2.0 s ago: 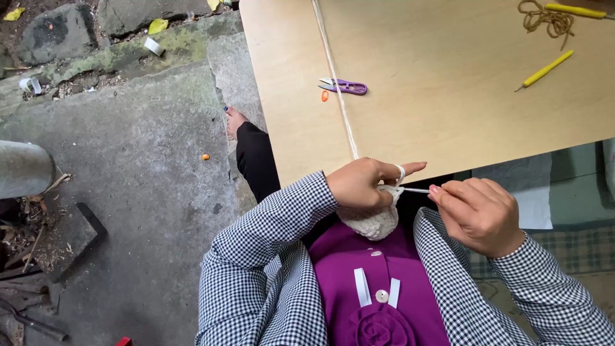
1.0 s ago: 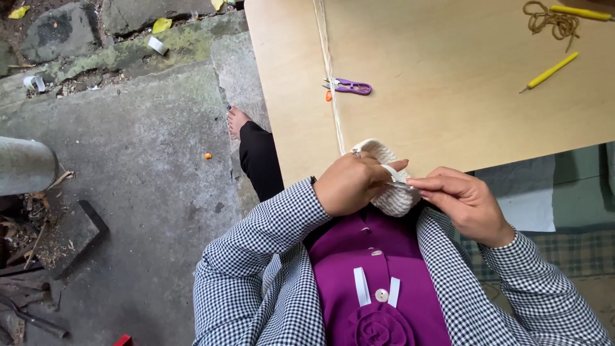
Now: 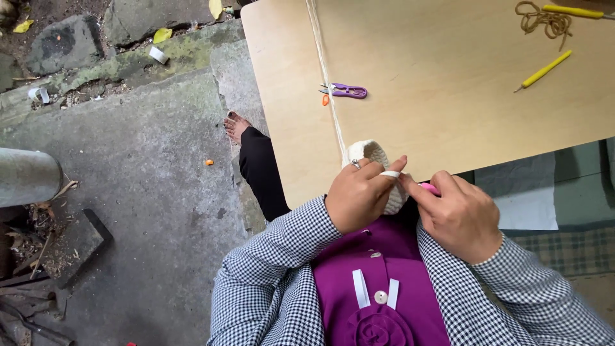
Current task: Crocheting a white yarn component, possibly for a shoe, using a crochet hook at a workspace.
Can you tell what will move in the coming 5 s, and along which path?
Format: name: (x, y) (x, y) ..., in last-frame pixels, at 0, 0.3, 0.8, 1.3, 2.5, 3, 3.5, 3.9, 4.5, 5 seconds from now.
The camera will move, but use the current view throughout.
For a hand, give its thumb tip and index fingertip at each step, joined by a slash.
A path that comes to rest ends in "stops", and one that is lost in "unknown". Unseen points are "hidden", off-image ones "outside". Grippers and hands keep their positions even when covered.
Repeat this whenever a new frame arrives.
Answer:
white crocheted shoe piece: (382, 178) (383, 179) (386, 176) (382, 160) (377, 175) (377, 178) (384, 177) (388, 187) (385, 195) (397, 188)
pink-handled crochet hook: (426, 187) (411, 170) (423, 182) (413, 170) (423, 194) (420, 193) (414, 193) (409, 183) (425, 191) (413, 171)
left hand: (390, 180)/(404, 158) (391, 173)/(392, 161) (387, 179)/(390, 173) (403, 179)/(401, 145) (394, 212)/(409, 195) (380, 208)/(391, 201) (388, 203)/(384, 196) (384, 186)/(392, 178) (380, 189)/(404, 174) (401, 182)/(402, 175)
right hand: (427, 189)/(399, 174) (404, 173)/(415, 163) (437, 192)/(430, 189) (414, 176)/(412, 168) (432, 197)/(429, 195) (434, 196)/(426, 193) (414, 192)/(407, 175) (422, 189)/(407, 179) (429, 190)/(399, 179) (415, 177)/(407, 173)

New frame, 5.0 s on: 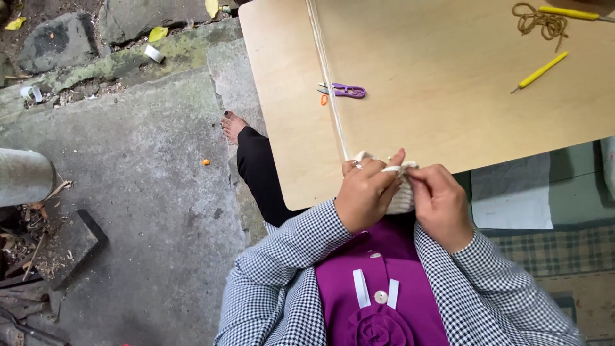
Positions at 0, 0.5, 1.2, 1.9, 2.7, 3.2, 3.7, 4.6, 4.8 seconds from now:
white crocheted shoe piece: (395, 187) (388, 193) (393, 184) (394, 211) (363, 220) (394, 206) (380, 213) (373, 206) (379, 206)
pink-handled crochet hook: (411, 171) (427, 181) (406, 167) (410, 182) (420, 199) (408, 188) (423, 194) (422, 187) (415, 193)
left hand: (399, 181)/(401, 174) (389, 182)/(391, 164) (400, 184)/(408, 148) (393, 193)/(391, 182) (371, 206)/(413, 192) (392, 200)/(386, 191) (376, 194)/(398, 174) (379, 187)/(386, 182) (380, 193)/(389, 183)
right hand: (413, 177)/(406, 172) (424, 186)/(415, 182) (422, 179)/(406, 165) (411, 186)/(413, 182) (429, 200)/(425, 196) (423, 193)/(407, 184) (423, 196)/(397, 190) (422, 192)/(409, 184) (428, 197)/(419, 192)

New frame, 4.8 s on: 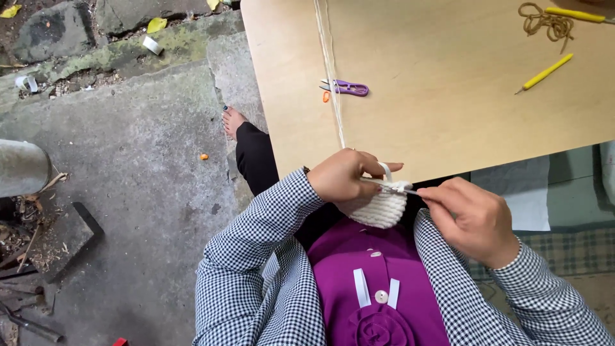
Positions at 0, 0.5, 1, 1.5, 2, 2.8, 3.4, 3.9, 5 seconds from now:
white crocheted shoe piece: (380, 205) (389, 169) (408, 185) (387, 220) (370, 228) (391, 185) (386, 175) (382, 176) (410, 159)
pink-handled crochet hook: (416, 192) (423, 172) (413, 188) (420, 193) (427, 203) (416, 184) (416, 187) (419, 194) (437, 186)
white yarn strands: (332, 77) (338, 76) (339, 82) (336, 86) (335, 89) (331, 86) (333, 88) (333, 89) (325, 73)
left hand: (381, 192)/(391, 181) (416, 195)/(411, 170) (412, 193)/(429, 165) (389, 209)/(431, 157) (374, 213)/(429, 180) (398, 192)/(391, 184) (393, 208)/(420, 138) (383, 216)/(426, 159) (364, 168)/(400, 143)
right hand: (429, 197)/(420, 191) (428, 180)/(426, 176) (429, 194)/(415, 185) (427, 199)/(425, 191) (435, 208)/(431, 199) (421, 192)/(420, 183) (423, 191)/(419, 185) (438, 200)/(425, 193) (443, 187)/(434, 180)

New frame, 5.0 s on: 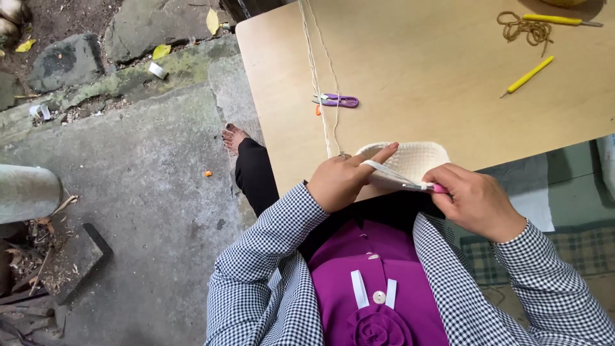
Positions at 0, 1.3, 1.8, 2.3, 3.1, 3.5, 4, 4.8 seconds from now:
white crocheted shoe piece: (404, 163) (379, 150) (381, 144) (390, 139) (407, 127) (384, 167) (383, 180) (376, 121)
pink-handled crochet hook: (432, 188) (417, 172) (418, 163) (427, 164) (445, 152) (417, 156) (405, 166) (417, 131)
white yarn strands: (317, 86) (307, 61) (307, 71) (261, 106) (260, 99) (263, 94) (263, 101) (274, 83)
left hand: (360, 175)/(392, 148) (354, 122)/(363, 117) (331, 134)/(339, 126) (285, 179)/(288, 171) (300, 157)/(314, 134) (384, 179)/(388, 130) (370, 163)/(387, 138) (345, 148)/(361, 128)
right hand: (438, 190)/(429, 183) (418, 171)/(415, 163) (415, 167)/(414, 156) (427, 161)/(423, 157) (441, 151)/(440, 142) (402, 167)/(401, 161) (388, 181)/(386, 174) (417, 138)/(402, 132)

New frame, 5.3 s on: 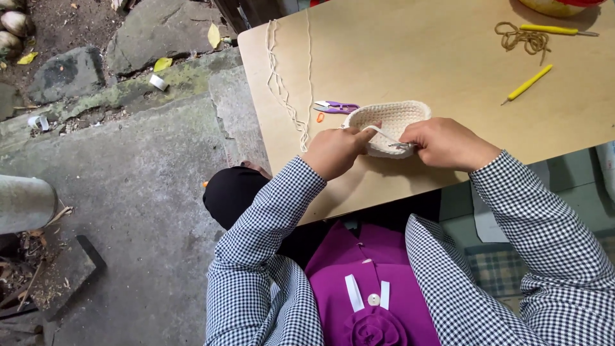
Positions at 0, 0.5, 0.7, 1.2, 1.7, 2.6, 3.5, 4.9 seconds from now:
white crocheted shoe piece: (387, 128) (388, 125) (389, 126) (393, 127) (393, 141) (383, 152) (381, 154) (376, 145)
pink-handled crochet hook: (407, 145) (421, 133) (422, 134) (431, 141) (433, 140) (423, 142) (426, 153) (416, 134)
left hand: (363, 151)/(372, 134) (350, 149)/(363, 134) (355, 148)/(357, 139) (359, 153)/(353, 142) (361, 170)/(366, 138) (352, 155)/(355, 146) (346, 172)/(349, 146) (366, 133)/(371, 123)
right hand: (424, 149)/(408, 152) (411, 155)/(417, 138) (413, 147)/(422, 142) (421, 156)/(420, 143) (422, 153)/(422, 139) (410, 152)/(410, 144) (416, 162)/(407, 142) (404, 139)/(395, 113)

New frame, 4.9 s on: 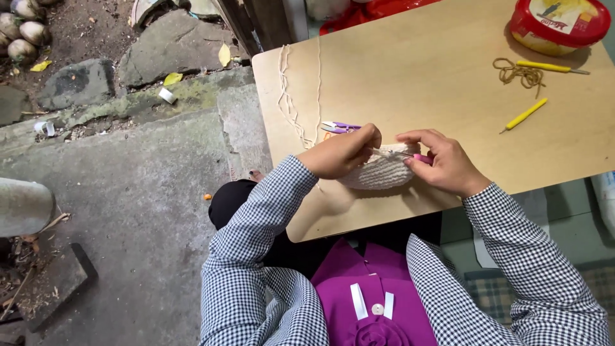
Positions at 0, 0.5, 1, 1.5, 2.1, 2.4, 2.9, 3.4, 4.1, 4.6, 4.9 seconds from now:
white crocheted shoe piece: (380, 166) (378, 161) (362, 161) (362, 162) (361, 153) (379, 155) (380, 165) (385, 166) (395, 164) (384, 198) (382, 205)
pink-handled crochet hook: (418, 158) (412, 156) (400, 165) (380, 164) (409, 179) (396, 172) (400, 178) (407, 187) (396, 183) (408, 186) (418, 192)
white yarn strands: (288, 104) (290, 110) (289, 109) (286, 108) (290, 107) (292, 104) (291, 107) (292, 104) (302, 110) stops
left hand: (371, 154)/(375, 145) (371, 171)/(373, 146) (366, 169)/(369, 136) (362, 168)/(364, 159) (378, 173)/(387, 152) (383, 178)/(379, 148) (379, 185)/(374, 175) (383, 175)/(402, 151) (390, 189)/(389, 177) (381, 201)/(369, 187) (372, 207)/(371, 193)
right hand: (407, 162)/(399, 136) (404, 159)/(397, 138) (393, 168)/(389, 158) (399, 171)/(379, 160) (400, 183)/(387, 171) (398, 176)/(405, 169) (407, 188)/(402, 179) (421, 198)/(411, 188) (399, 191)/(394, 179) (417, 194)/(413, 186) (417, 198)/(412, 191)

